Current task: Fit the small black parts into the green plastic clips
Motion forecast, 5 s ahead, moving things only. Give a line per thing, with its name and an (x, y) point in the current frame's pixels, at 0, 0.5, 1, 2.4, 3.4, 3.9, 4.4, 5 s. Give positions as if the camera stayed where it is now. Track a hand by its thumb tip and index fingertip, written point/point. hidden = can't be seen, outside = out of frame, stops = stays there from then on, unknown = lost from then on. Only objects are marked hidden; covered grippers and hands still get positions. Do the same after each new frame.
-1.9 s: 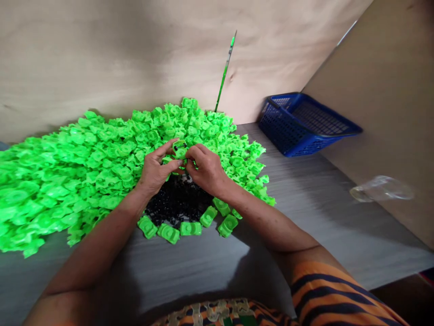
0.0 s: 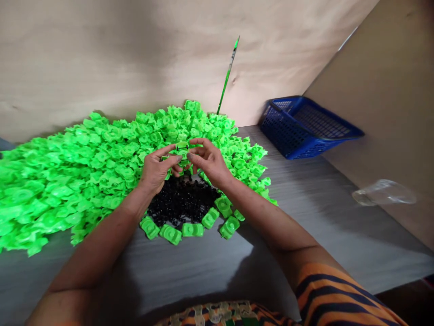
green plastic clip: (182, 154) (175, 164) (184, 160) (313, 185) stops
green plastic clip: hidden hidden hidden (176, 157) (177, 160) (186, 164) (189, 167) (190, 167)
left hand: (184, 156)/(180, 146) (157, 133)/(177, 145) (174, 158)/(176, 153) (173, 148)/(175, 141) (175, 151)/(176, 143) (182, 157)/(185, 149) (187, 161)/(190, 153) (192, 166)/(192, 152)
right hand: (181, 155)/(188, 144) (176, 165)/(183, 154) (189, 161)/(191, 150) (193, 178)/(192, 179) (193, 178)/(188, 179) (197, 169)/(193, 170) (198, 170)/(194, 174) (198, 171)/(194, 174)

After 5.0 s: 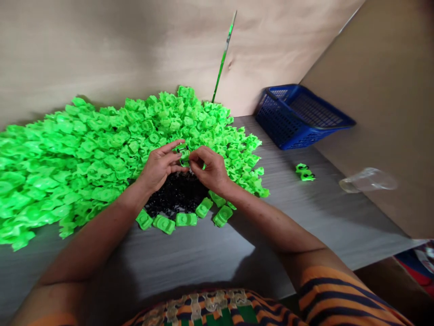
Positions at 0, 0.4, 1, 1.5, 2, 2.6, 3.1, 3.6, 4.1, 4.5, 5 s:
green plastic clip: (184, 157) (183, 152) (184, 151) (183, 153) (184, 154) (169, 144) (172, 147) (178, 153) (177, 151) (184, 153) (185, 156)
left hand: (185, 155)/(186, 141) (189, 161)/(186, 138) (189, 160)/(185, 136) (190, 161)/(185, 137) (192, 161)/(186, 140) (174, 148)/(169, 130) (176, 155)/(173, 133) (179, 156)/(179, 138) (183, 156)/(178, 139) (186, 161)/(184, 140) (190, 159)/(185, 144)
right hand: (192, 160)/(188, 164) (190, 159)/(190, 160) (190, 157)/(193, 160) (190, 158)/(192, 161) (190, 158)/(192, 162) (195, 157)/(195, 158) (192, 169)/(189, 170) (186, 172)/(182, 172) (195, 165)/(195, 165) (195, 158)/(194, 155) (192, 165)/(183, 158)

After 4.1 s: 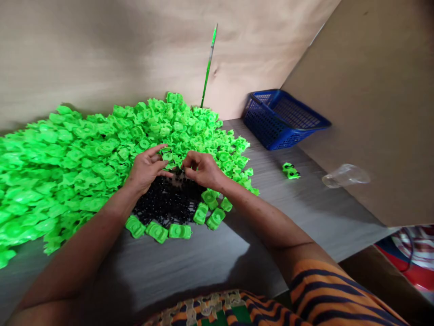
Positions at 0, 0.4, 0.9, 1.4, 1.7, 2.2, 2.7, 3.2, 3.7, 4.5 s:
green plastic clip: (169, 157) (176, 158) (176, 161) (177, 157) (181, 157) (185, 167) (183, 169) (227, 148) (285, 164) (285, 164)
left hand: (174, 161)/(170, 145) (177, 166)/(175, 145) (181, 164)/(176, 149) (177, 162)/(172, 144) (177, 163)/(175, 145) (186, 174)/(183, 151) (180, 177)/(186, 161) (186, 176)/(186, 152) (180, 173)/(186, 159) (168, 181)/(171, 185)
right hand: (187, 170)/(186, 170) (186, 162)/(185, 159) (183, 170)/(175, 163) (186, 166)/(178, 157) (191, 162)/(184, 151) (189, 164)/(194, 166) (191, 165)/(187, 164) (219, 153)/(212, 154) (284, 148)/(287, 145) (192, 149)/(193, 151)

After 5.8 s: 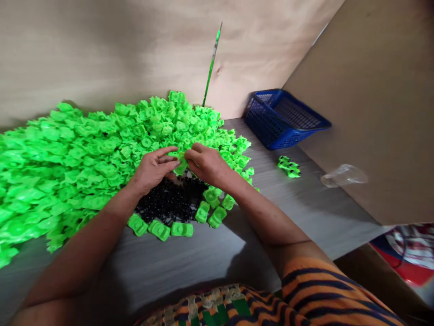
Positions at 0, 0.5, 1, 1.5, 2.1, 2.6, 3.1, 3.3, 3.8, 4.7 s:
green plastic clip: (180, 161) (173, 157) (178, 159) (179, 161) (175, 159) (175, 158) (174, 160) (173, 158) (163, 148) (169, 152)
left hand: (182, 162)/(179, 149) (176, 159)/(171, 146) (183, 164)/(179, 150) (184, 156)/(177, 151) (178, 153)/(172, 147) (180, 154)/(174, 148) (176, 152)/(173, 148) (174, 150)/(171, 146) (164, 146)/(158, 138) (166, 150)/(164, 140)
right hand: (188, 158)/(184, 162) (190, 149)/(192, 153) (175, 155)/(182, 159) (173, 152)/(182, 156) (176, 148)/(179, 155) (175, 148)/(180, 157) (172, 150)/(180, 159) (174, 148)/(179, 156) (176, 176)/(174, 178) (184, 167)/(185, 165)

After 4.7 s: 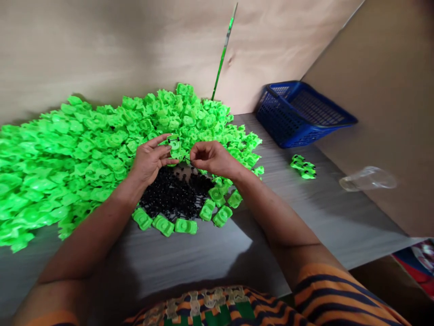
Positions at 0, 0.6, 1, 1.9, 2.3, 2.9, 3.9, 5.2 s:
left hand: (173, 146)/(171, 135) (179, 157)/(180, 139) (185, 155)/(179, 139) (185, 152)/(177, 133) (188, 156)/(180, 136) (176, 156)/(177, 137) (187, 153)/(175, 134) (189, 152)/(174, 132)
right hand: (191, 164)/(192, 162) (187, 155)/(180, 159) (187, 155)/(180, 158) (183, 150)/(187, 152) (186, 149)/(188, 154) stops

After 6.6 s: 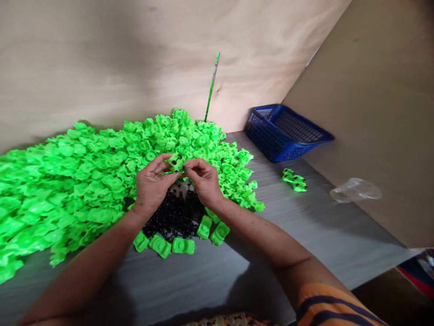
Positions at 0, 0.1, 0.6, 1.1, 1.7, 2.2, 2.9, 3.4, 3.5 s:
left hand: (184, 172)/(171, 156) (183, 171)/(170, 155) (172, 170)/(163, 150) (174, 169)/(164, 151) (183, 173)/(169, 154) (183, 173)/(170, 155) (182, 172)/(172, 155) (177, 166)/(172, 158) (176, 166)/(171, 158)

